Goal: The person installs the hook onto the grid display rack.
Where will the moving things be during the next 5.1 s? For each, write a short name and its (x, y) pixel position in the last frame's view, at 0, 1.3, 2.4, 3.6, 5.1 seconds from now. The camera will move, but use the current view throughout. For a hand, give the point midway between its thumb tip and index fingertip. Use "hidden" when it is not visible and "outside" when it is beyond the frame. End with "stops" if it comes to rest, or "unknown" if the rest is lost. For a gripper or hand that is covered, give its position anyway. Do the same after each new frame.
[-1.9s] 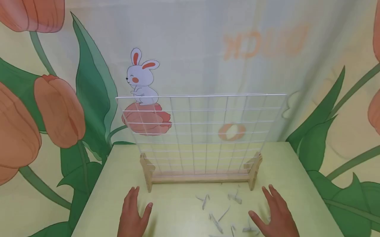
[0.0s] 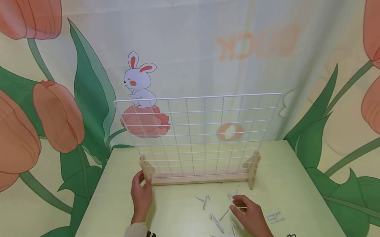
right hand: (228, 195) (237, 190) (235, 189) (236, 189) (233, 191)

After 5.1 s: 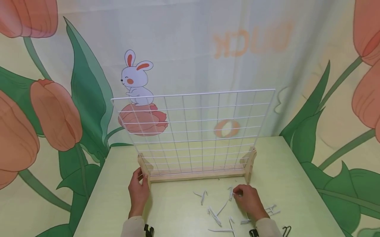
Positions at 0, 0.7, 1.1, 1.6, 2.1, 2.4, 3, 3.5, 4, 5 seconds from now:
small white hook: (231, 193) (230, 194) (230, 193) (232, 182) (231, 173) (235, 167) (236, 156) (237, 146) (238, 134) (237, 134)
right hand: (230, 187) (230, 187) (230, 184) (231, 176) (231, 168) (233, 162) (235, 151) (237, 143) (238, 134) (234, 136)

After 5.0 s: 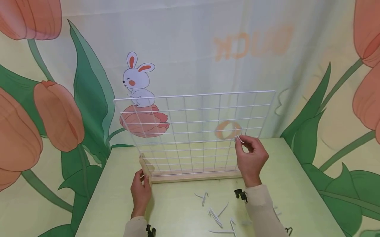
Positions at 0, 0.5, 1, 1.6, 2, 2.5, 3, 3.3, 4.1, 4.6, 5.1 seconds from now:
right hand: (235, 137) (236, 141) (238, 153) (231, 170) (225, 182) (232, 194) (247, 197) (260, 202) (283, 215) (283, 218) (283, 221)

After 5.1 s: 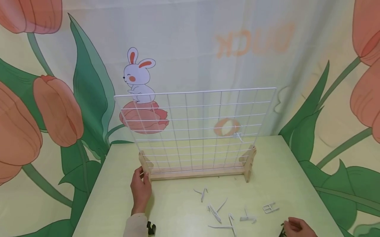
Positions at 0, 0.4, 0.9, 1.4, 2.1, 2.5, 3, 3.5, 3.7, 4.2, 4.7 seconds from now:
black metal hook: (283, 230) (279, 228) (279, 229) (281, 230) (273, 225) (267, 222) stops
right hand: (281, 217) (274, 215) (275, 213) (284, 218) (272, 215) (266, 211) (268, 214) (266, 214) (264, 212) (262, 213) (261, 214)

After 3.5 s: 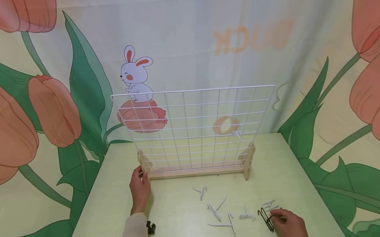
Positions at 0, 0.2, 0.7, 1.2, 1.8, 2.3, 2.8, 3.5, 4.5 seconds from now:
black metal hook: (267, 219) (266, 219) (265, 219) (264, 220) (263, 218) (262, 216) (259, 207) (253, 182) (246, 163)
right hand: (265, 212) (264, 210) (262, 211) (260, 212) (262, 214) (260, 212) (259, 202) (255, 181) (249, 163)

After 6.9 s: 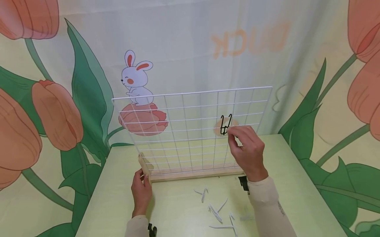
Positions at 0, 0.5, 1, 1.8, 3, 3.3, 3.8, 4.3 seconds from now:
right hand: (225, 131) (225, 131) (225, 133) (227, 129) (225, 134) (226, 136) (233, 143) (240, 157)

